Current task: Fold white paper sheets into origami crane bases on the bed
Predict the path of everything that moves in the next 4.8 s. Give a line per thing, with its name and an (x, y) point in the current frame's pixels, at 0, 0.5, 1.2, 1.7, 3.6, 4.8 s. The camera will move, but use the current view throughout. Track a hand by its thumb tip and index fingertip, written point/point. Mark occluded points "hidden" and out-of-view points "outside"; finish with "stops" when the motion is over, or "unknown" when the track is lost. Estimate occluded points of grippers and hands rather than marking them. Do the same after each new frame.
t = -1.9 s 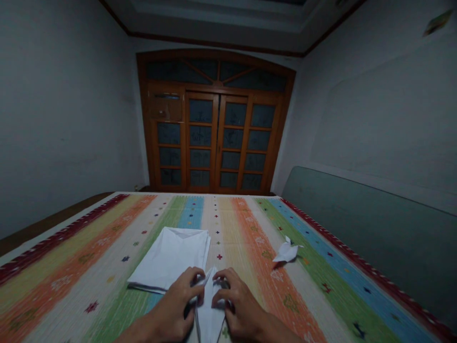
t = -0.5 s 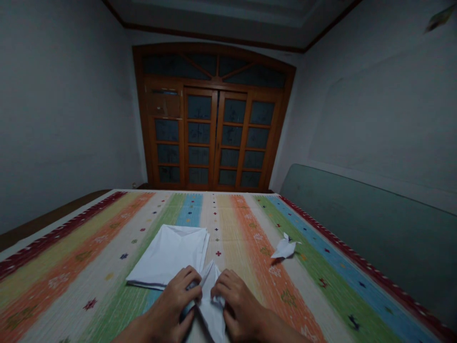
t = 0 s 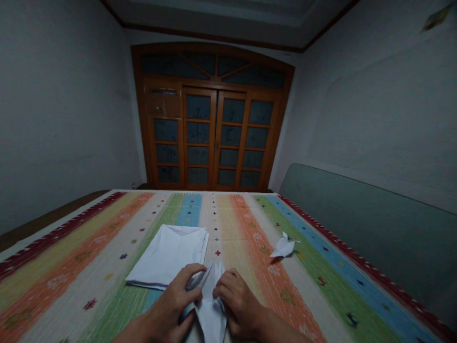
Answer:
white origami paper sheet: (211, 303) (210, 302) (214, 280) (218, 294) (177, 256) (180, 257)
left hand: (187, 316)/(201, 306) (189, 312)/(198, 312) (192, 299)/(198, 303) (201, 294)/(207, 297) unknown
right hand: (226, 315)/(214, 303) (229, 298)/(218, 303) (244, 290)/(230, 284) (244, 289)/(235, 289) (191, 257)/(191, 253) (201, 250)/(203, 236)

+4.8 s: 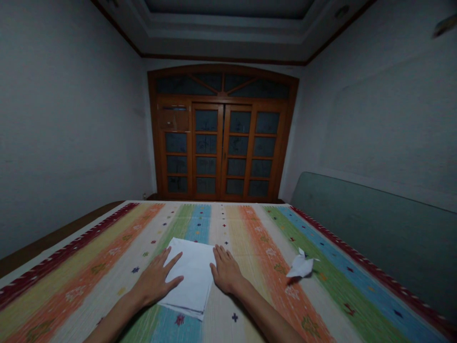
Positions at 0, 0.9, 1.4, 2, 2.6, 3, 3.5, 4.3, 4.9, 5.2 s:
white origami paper crane: (301, 267) (301, 267) (308, 265) (274, 254) (226, 281) (228, 292) (228, 292) (224, 295) (225, 302) (230, 303)
left hand: (181, 277)/(180, 254) (178, 272)/(180, 254) (178, 273)/(181, 256) (178, 271)/(181, 257) (215, 303)/(220, 284) (219, 323)/(229, 305) (225, 303)/(227, 309) (221, 297)/(221, 293) (229, 315)/(225, 289) (225, 306)/(228, 290)
right hand: (212, 265)/(213, 250) (264, 268)/(257, 255) (281, 264)/(279, 258) (266, 268)/(254, 262) (239, 304)/(227, 304) (235, 310)/(226, 311) outside/(231, 336) (239, 309)/(232, 298) (237, 309)/(233, 297) (235, 315)/(237, 293)

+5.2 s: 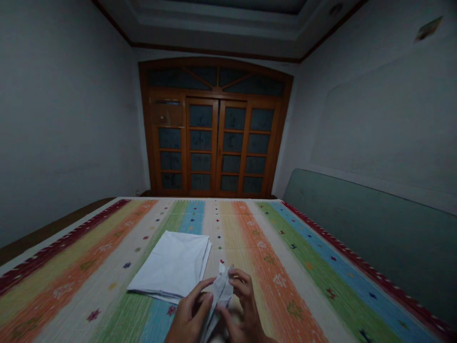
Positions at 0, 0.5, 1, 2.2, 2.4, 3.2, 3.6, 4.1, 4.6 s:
white origami paper crane: (221, 293) (228, 299) (226, 303) (211, 293) (208, 293) (215, 303) stops
left hand: (217, 296)/(220, 281) (219, 312)/(226, 289) (217, 303)/(216, 306) (214, 291)/(212, 292) (211, 286)/(207, 288) (215, 305)/(217, 288) (211, 292)/(207, 280) (213, 294)/(212, 286) (211, 294)/(210, 278)
right hand: (226, 304)/(228, 284) (227, 300)/(231, 276) (220, 311)/(233, 276) (215, 312)/(216, 280) (212, 307)/(219, 291) (215, 306)/(213, 294) (224, 298)/(221, 290) (218, 298)/(222, 283) (220, 296)/(222, 282)

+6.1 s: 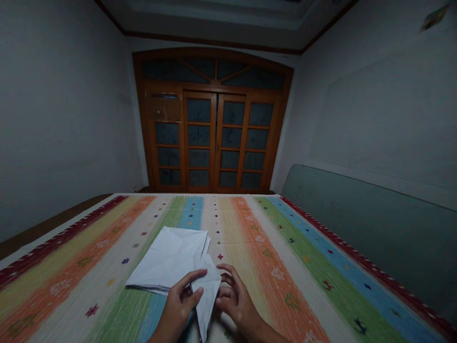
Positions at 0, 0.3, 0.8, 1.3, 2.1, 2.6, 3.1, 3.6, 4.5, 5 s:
white origami paper crane: (206, 290) (209, 292) (206, 292) (205, 291) (202, 286) (206, 290) (211, 294) (216, 297) (216, 294) (219, 284)
left hand: (206, 287)/(207, 274) (209, 291)/(208, 275) (205, 288)/(202, 274) (205, 287)/(202, 274) (203, 283)/(188, 262) (206, 288)/(194, 264) (191, 284)/(205, 282) (210, 304)/(213, 290) (211, 313)/(209, 313) (205, 314)/(217, 308)
right hand: (217, 303)/(218, 269) (216, 297)/(220, 269) (210, 315)/(216, 271) (211, 319)/(211, 279) (212, 316)/(213, 282) (213, 304)/(211, 290) (219, 291)/(219, 298) (224, 297)/(219, 293) (224, 292)/(225, 263) (233, 278)/(233, 275)

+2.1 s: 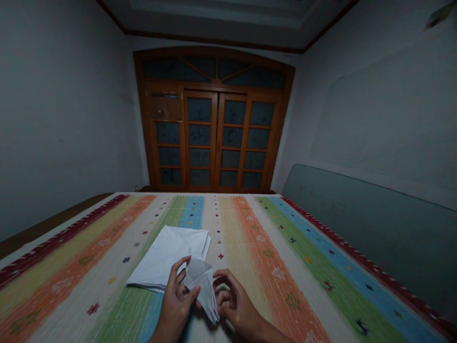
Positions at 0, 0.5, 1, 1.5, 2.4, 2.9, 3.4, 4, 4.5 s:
white origami paper crane: (202, 285) (206, 289) (212, 293) (217, 296) (217, 293) (219, 284) (215, 269) (205, 254) (177, 250)
left hand: (204, 282)/(189, 261) (207, 287)/(194, 263) (191, 283)/(205, 281) (210, 303)/(213, 289) (212, 312)/(210, 312) (205, 313)/(218, 307) (200, 302)/(210, 284) (184, 252)/(182, 249) (161, 229)/(152, 214)
right hand: (212, 315)/(213, 282) (214, 304)/(211, 289) (219, 290)/(219, 297) (224, 296)/(219, 292) (224, 291)/(226, 262) (234, 277)/(234, 274) (242, 264)/(234, 259) (224, 265)/(224, 249) (198, 238)/(207, 229)

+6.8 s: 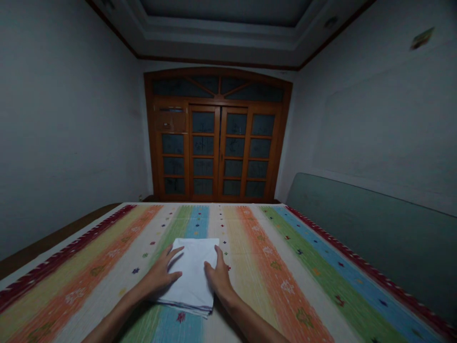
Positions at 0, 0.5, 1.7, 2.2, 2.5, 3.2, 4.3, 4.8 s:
stack of white paper sheets: (189, 273) (189, 257) (166, 253) (157, 258) stops
left hand: (181, 273)/(182, 249) (180, 248)/(175, 241) (152, 253)/(147, 248) (170, 254)/(174, 241) (212, 321)/(217, 282) outside/(217, 304) outside/(219, 303) (187, 297)/(198, 289)
right hand: (207, 265)/(214, 244) (207, 258)/(215, 230) (201, 269)/(202, 256) (202, 274)/(196, 276) (224, 306)/(216, 295) outside/(224, 302) outside/(224, 305) outside/(224, 304)

